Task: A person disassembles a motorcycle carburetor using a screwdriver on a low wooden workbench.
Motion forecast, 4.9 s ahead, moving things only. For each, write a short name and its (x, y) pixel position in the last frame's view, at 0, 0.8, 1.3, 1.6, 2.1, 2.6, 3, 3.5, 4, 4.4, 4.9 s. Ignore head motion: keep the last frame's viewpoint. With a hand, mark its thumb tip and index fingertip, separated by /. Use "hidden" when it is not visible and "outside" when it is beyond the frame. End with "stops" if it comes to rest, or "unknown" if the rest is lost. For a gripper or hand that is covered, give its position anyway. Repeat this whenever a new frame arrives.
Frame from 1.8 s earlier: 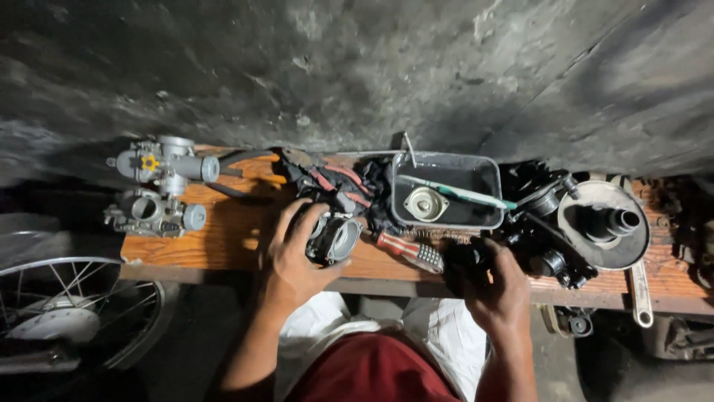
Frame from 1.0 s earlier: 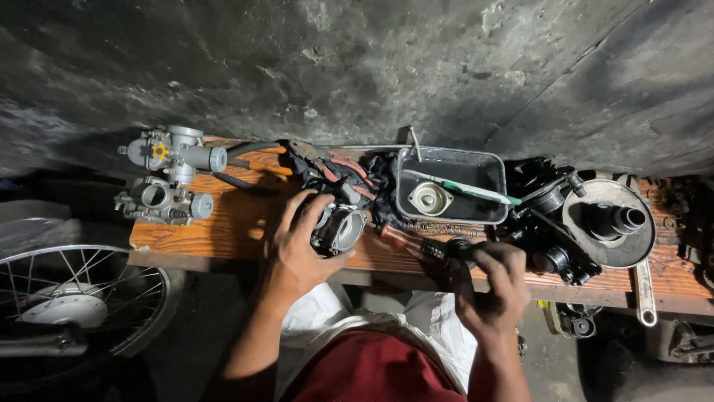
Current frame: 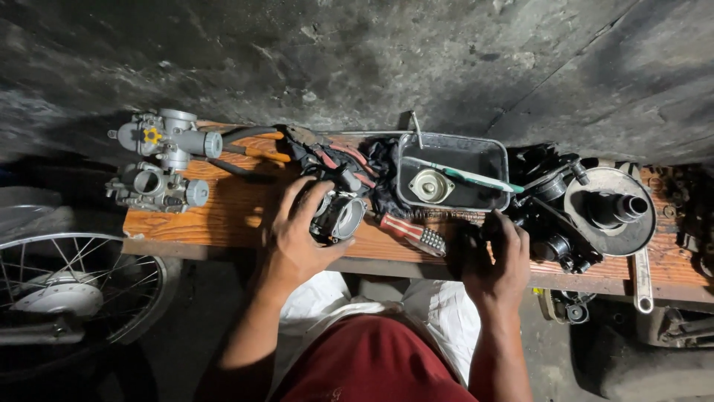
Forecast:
carburetor body with dark fittings: (339, 214) (337, 211) (330, 209) (330, 205) (322, 202) (334, 196) (343, 196) (338, 196) (345, 202) (352, 203) (354, 203)
screwdriver with stars-and-stripes handle: (397, 227) (397, 227) (398, 225) (405, 230) (424, 198) (411, 186) (414, 178) (416, 174) (414, 191) (425, 195) (425, 195)
left hand: (352, 240)/(332, 185) (356, 239)/(327, 183) (355, 231)/(318, 186) (345, 231)/(315, 177) (345, 238)/(330, 156) (357, 241)/(350, 151) (357, 234)/(355, 152) (359, 236)/(351, 151) (366, 237)/(367, 155) (370, 240)/(372, 155) (366, 236)/(371, 156)
right hand: (467, 235)/(495, 213) (417, 259)/(429, 212) (412, 261)/(422, 223) (422, 266)/(441, 227) (471, 217)/(503, 183) (442, 203)/(481, 170) (445, 186)/(485, 156) (457, 177)/(487, 154) (440, 204)/(480, 173) (465, 199)/(483, 178) (455, 202)/(482, 183)

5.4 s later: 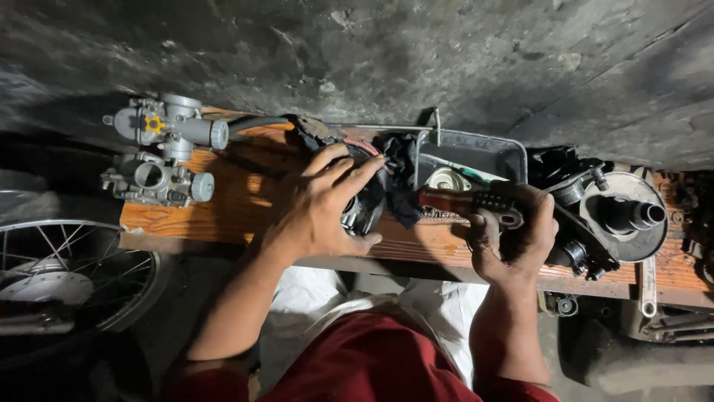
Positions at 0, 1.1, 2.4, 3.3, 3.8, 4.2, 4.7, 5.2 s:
screwdriver with stars-and-stripes handle: (440, 200) (441, 172) (444, 180) (441, 177) (442, 179) stops
right hand: (476, 208)/(502, 190) (491, 179)/(500, 137) (485, 192)/(500, 149) (486, 190)/(489, 151) (487, 183)/(490, 151) (480, 196)/(500, 147) (481, 194)/(507, 150) (477, 198)/(500, 153)

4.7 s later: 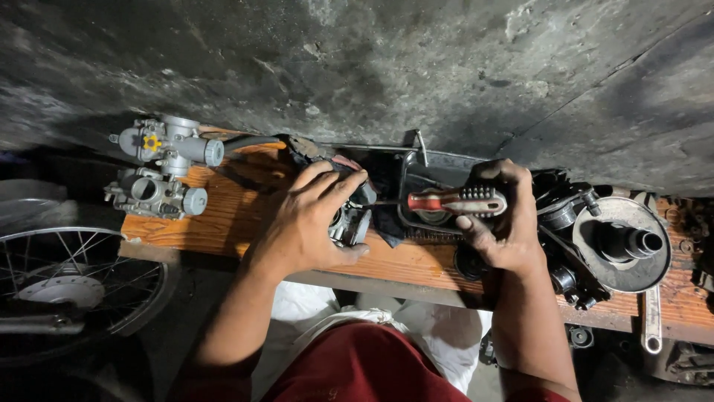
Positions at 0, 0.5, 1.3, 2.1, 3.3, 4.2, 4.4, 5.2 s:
right hand: (468, 217)/(495, 174) (463, 222)/(487, 178) (468, 209)/(480, 173) (461, 219)/(486, 178) (463, 216)/(489, 179) (473, 210)/(492, 168) (463, 223)/(492, 180) (464, 228)/(490, 185)

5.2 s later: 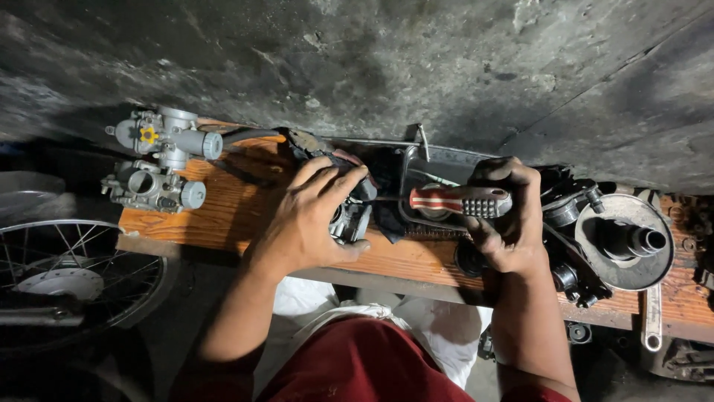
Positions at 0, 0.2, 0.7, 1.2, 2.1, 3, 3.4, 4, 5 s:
right hand: (465, 222)/(492, 178) (472, 221)/(490, 165) (459, 212)/(493, 160) (470, 215)/(498, 172) (469, 210)/(497, 168) (476, 202)/(486, 162) (466, 213)/(492, 167) (468, 217)/(493, 168) (464, 218)/(485, 180)

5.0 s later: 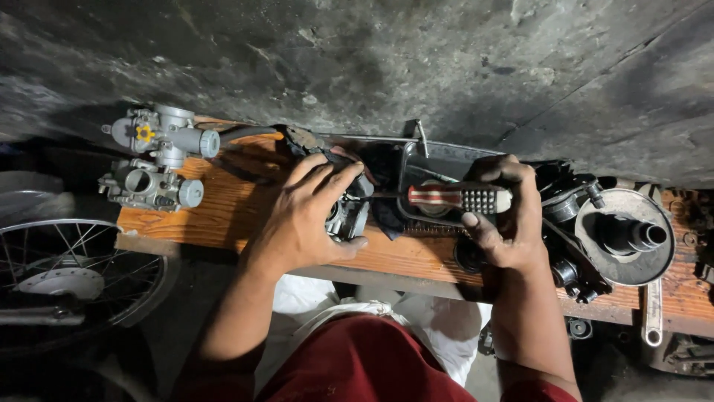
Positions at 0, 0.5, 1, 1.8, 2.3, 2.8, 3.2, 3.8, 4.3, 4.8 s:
carburetor body with dark fittings: (348, 209) (349, 208) (349, 209) (348, 210) (338, 210) (329, 213) (328, 212) (326, 211) (327, 214) (330, 216)
screwdriver with stars-and-stripes handle: (427, 195) (428, 195) (428, 194) (428, 198) (461, 203) (408, 254) (391, 254) (396, 248) (460, 286) (466, 286)
left hand: (363, 239)/(366, 164) (364, 238)/(365, 163) (364, 239)/(367, 165) (364, 239)/(365, 166) (347, 239)/(346, 164) (355, 253)/(344, 167) stops
right hand: (463, 215)/(485, 177) (457, 213)/(488, 179) (471, 208)/(483, 167) (460, 215)/(481, 186) (512, 196)/(546, 174) (391, 212)/(381, 185) (375, 212)/(364, 208) (379, 208)/(374, 191) (433, 238)/(445, 225) (443, 234)/(461, 228)

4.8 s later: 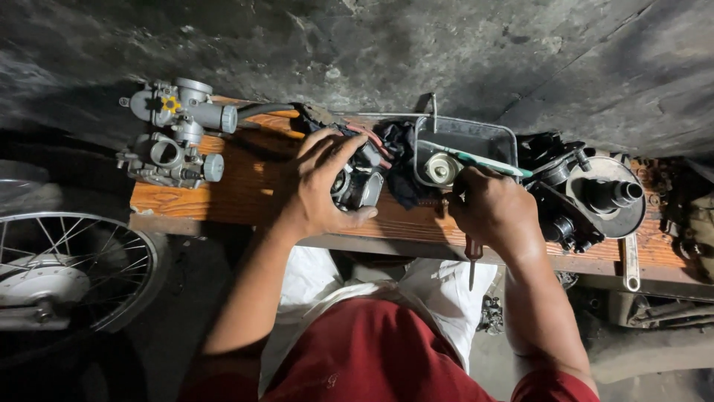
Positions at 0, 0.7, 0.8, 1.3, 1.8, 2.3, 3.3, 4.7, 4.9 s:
carburetor body with dark fittings: (358, 181) (357, 185) (358, 186) (358, 184) (358, 184) (356, 182) (350, 186) (342, 181) (341, 181)
screwdriver with stars-and-stripes handle: (474, 246) (482, 260) (483, 276) (469, 287) (467, 287) (466, 255) (405, 201) (396, 201) (396, 201)
small dark screw: (443, 209) (444, 230) (444, 230) hidden hidden hidden hidden hidden hidden
left hand: (382, 216)/(369, 137) (382, 217)/(370, 138) (381, 217)/(368, 139) (379, 215)/(368, 138) (379, 217)/(369, 138) (379, 219)/(366, 136) (368, 220)/(366, 139) (360, 202)/(332, 141) (354, 203)/(332, 147)
right hand: (450, 200)/(465, 194) (454, 217)/(459, 200) (451, 232)/(457, 220) (438, 248)/(439, 225) (445, 253)/(443, 230) (468, 201)/(470, 188) (397, 220)/(403, 207) (361, 157)/(387, 168) (369, 155)/(389, 172)

